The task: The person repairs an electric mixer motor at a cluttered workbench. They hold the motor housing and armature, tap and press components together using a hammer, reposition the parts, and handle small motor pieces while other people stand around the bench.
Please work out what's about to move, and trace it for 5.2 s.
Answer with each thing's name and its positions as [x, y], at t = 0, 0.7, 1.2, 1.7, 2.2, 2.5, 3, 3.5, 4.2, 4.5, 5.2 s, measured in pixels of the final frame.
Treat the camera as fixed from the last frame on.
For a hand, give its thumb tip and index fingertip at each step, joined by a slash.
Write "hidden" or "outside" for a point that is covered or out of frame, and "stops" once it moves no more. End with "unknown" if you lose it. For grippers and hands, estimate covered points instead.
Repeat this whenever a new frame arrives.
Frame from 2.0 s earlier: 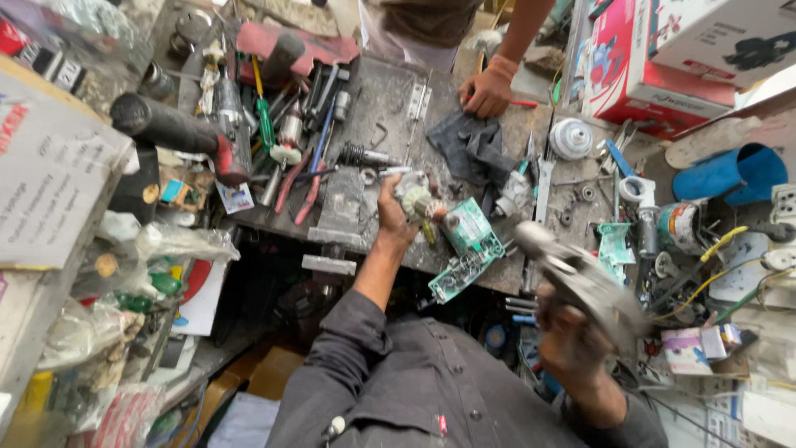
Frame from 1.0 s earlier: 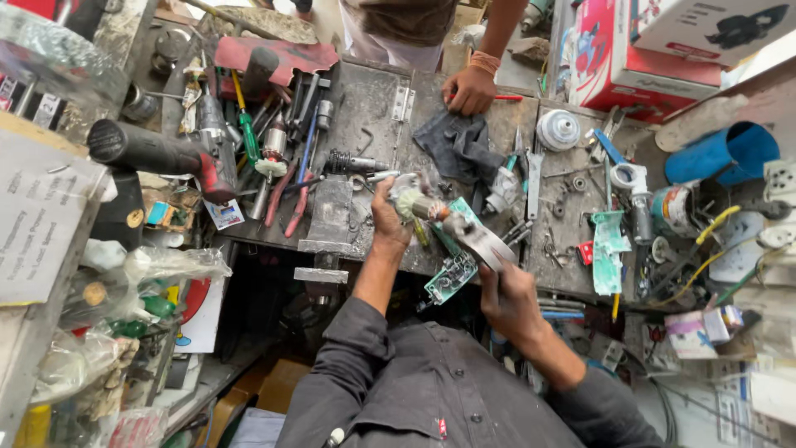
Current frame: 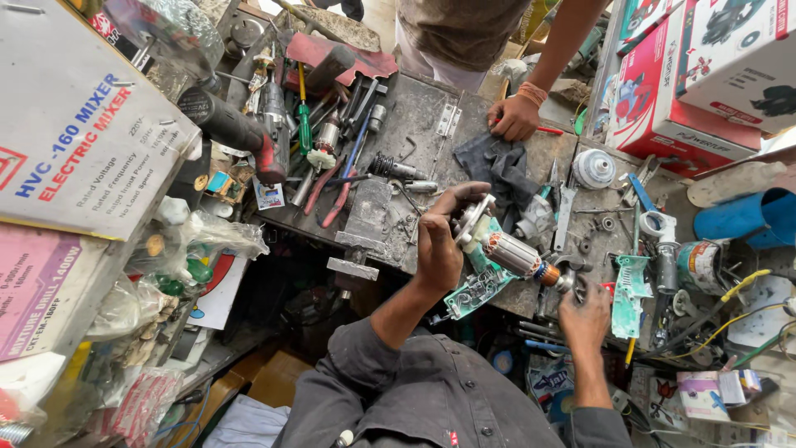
steel claw hammer: [576, 289] [575, 295] [575, 295] [575, 295] [582, 278] [568, 286] [592, 263] [393, 205] [381, 197] [359, 200] [360, 200]
motor armature with metal gear plate: [506, 250] [504, 299] [498, 274] [464, 240] [378, 194] [382, 196] [380, 195] [375, 189] stops
left hand: [426, 221]/[483, 188] [453, 244]/[501, 256] [443, 301]/[463, 205] [478, 270]/[450, 209] [407, 211]/[373, 165] [408, 211]/[372, 169] [401, 211]/[369, 170] [399, 204]/[366, 165] stops
right hand: [570, 278]/[585, 267] [497, 323]/[507, 274] [487, 298]/[492, 256] [452, 265]/[445, 246] [567, 264]/[581, 253] [556, 290]/[580, 278] [587, 269]/[578, 273] [429, 215]/[431, 190] [425, 218]/[427, 191] [411, 219]/[412, 193] [416, 216]/[414, 188]

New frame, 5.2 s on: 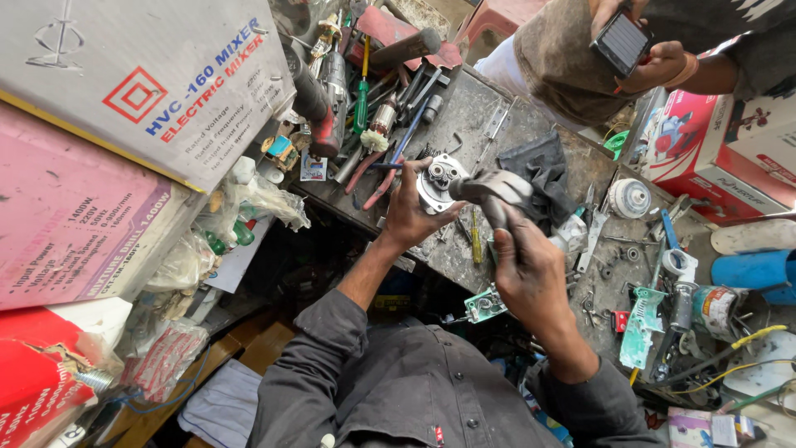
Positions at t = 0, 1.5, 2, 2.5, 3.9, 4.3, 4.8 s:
steel claw hammer: [496, 208] [496, 214] [479, 212] [501, 221] [567, 241] [541, 257] [549, 261]
motor armature with metal gear plate: [439, 187] [440, 187] [437, 185] [438, 187] [450, 207] [477, 235] [483, 236]
left hand: [464, 209]/[431, 163] [461, 211]/[430, 164] [460, 210]/[429, 163] [462, 213]/[430, 163] [421, 172]/[437, 164] [451, 203]/[472, 179] [453, 226]/[465, 185]
right hand: [495, 224]/[497, 196] [496, 229]/[500, 205] [494, 237]/[499, 214] [491, 235]/[498, 214] [536, 263]/[540, 241] [479, 290]/[509, 253] [493, 281]/[520, 252]

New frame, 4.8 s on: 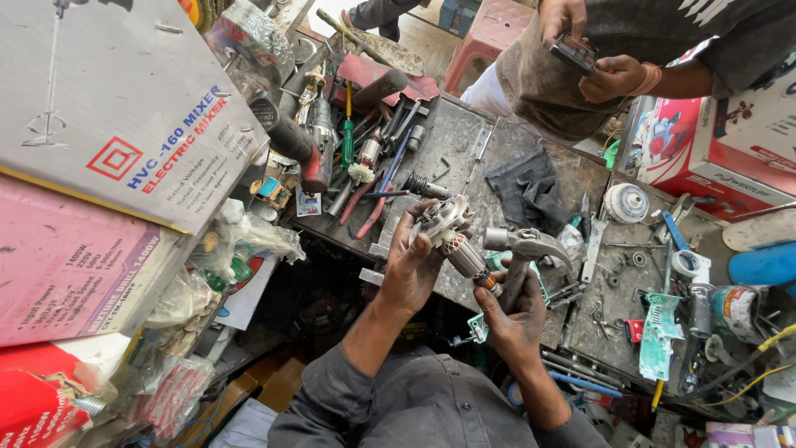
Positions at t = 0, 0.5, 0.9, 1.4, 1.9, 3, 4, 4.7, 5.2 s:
steel claw hammer: [520, 266] [517, 292] [455, 256] [413, 237] [429, 251] [408, 223] [443, 227] [457, 236] [452, 237]
motor armature with metal gear plate: [459, 249] [445, 283] [412, 278] [385, 275] [367, 259] [385, 266] [348, 247] [387, 266] [396, 265]
left hand: [418, 240]/[435, 202] [404, 261]/[436, 264] [361, 280]/[366, 263] [389, 296]/[390, 256] [380, 271]/[359, 247] [400, 276]/[380, 252] [356, 255]/[344, 233] [399, 275]/[384, 248] [403, 276]/[392, 248]
right hand: [478, 293]/[503, 262] [466, 308]/[487, 281] [418, 283]/[426, 262] [390, 268]/[407, 259] [400, 286]/[412, 250] [393, 244]/[403, 238] [427, 244]/[431, 239] [440, 252]/[443, 246] [437, 255]/[440, 248]

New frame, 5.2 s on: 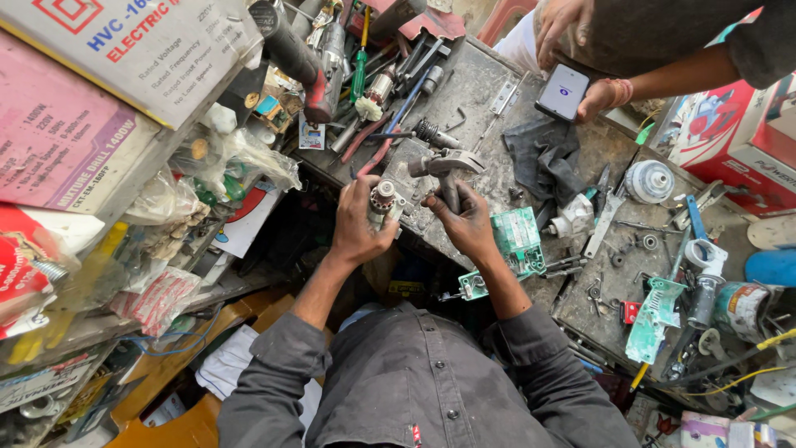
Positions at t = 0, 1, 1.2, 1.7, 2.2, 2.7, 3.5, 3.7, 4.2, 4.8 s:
steel claw hammer: [448, 184] [456, 188] [459, 188] [470, 189] [482, 192] [483, 196] [481, 186] [461, 200] [460, 210] [464, 204]
left hand: [388, 215]/[381, 183] [392, 187]/[378, 187] [398, 191]/[382, 189] [401, 189]/[386, 186] [400, 197]/[392, 187] stops
right hand: [429, 200]/[434, 195] [436, 204]/[442, 198] [439, 204]/[445, 199] [451, 204]/[454, 198] [463, 207]/[466, 202] [465, 212]/[467, 206] [476, 198]/[465, 191] [454, 213]/[449, 211] [453, 223]/[447, 211] [460, 224]/[451, 213]

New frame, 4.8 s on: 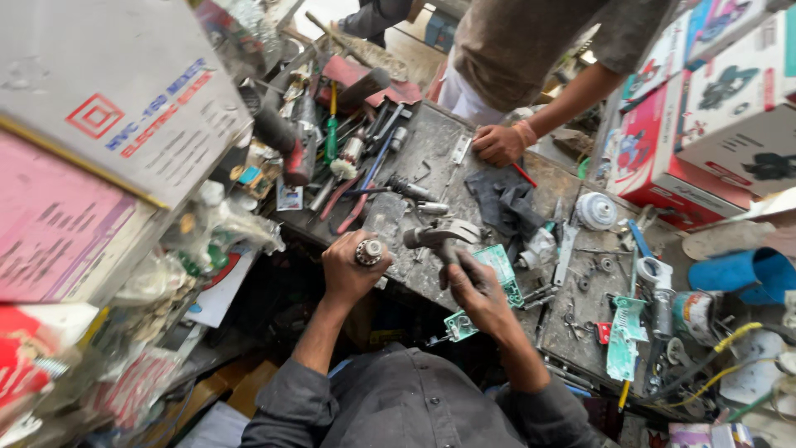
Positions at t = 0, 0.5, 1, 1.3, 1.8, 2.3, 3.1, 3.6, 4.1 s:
steel claw hammer: [448, 249] [408, 244] [405, 243] [455, 230] [486, 218] [459, 231] [437, 231] [401, 240] [440, 225]
right hand: [448, 267]/[437, 258] [419, 266]/[419, 241] [417, 262]/[418, 244] [453, 255]/[449, 237] [455, 237]/[449, 227] [443, 241]/[432, 228] [434, 250]/[425, 235] [428, 259]/[421, 237] [437, 252]/[427, 222]

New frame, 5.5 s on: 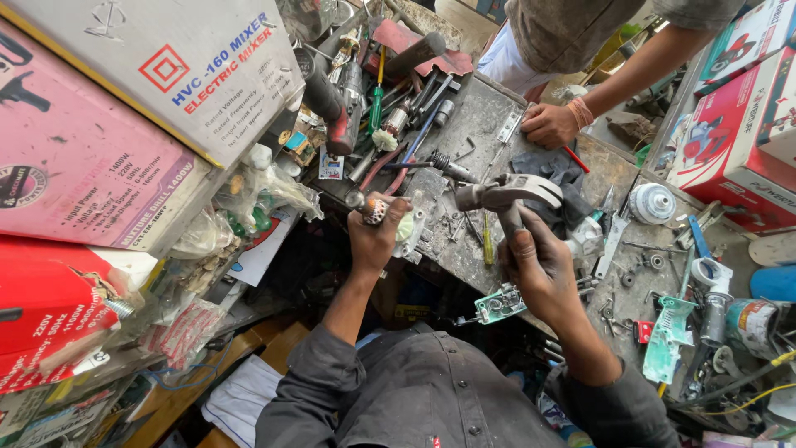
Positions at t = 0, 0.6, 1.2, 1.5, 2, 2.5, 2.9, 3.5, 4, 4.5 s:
steel claw hammer: [510, 214] [528, 231] [551, 252] [610, 290] [639, 310] [635, 308] [639, 316] stops
motor armature with metal gear plate: [383, 218] [405, 209] [444, 205] [457, 214] [492, 217] [504, 227] [529, 229] [562, 231] [550, 226] [571, 211]
left hand: [402, 201]/[407, 206] [383, 188]/[416, 194] [431, 185]/[455, 176] [462, 194]/[451, 180] [502, 207]/[487, 202] [506, 209]/[508, 213] [535, 222]/[516, 214] [509, 227]/[522, 236] [486, 197]/[510, 202] [474, 188]/[519, 211]
right hand: [516, 234]/[505, 207] [528, 251]/[524, 220] [540, 273]/[542, 246] [593, 299]/[614, 285] [627, 321]/[656, 312] [608, 305]/[643, 295] [520, 268]/[574, 227] [551, 252]/[589, 228] [550, 254]/[585, 224] [561, 243]/[605, 212]

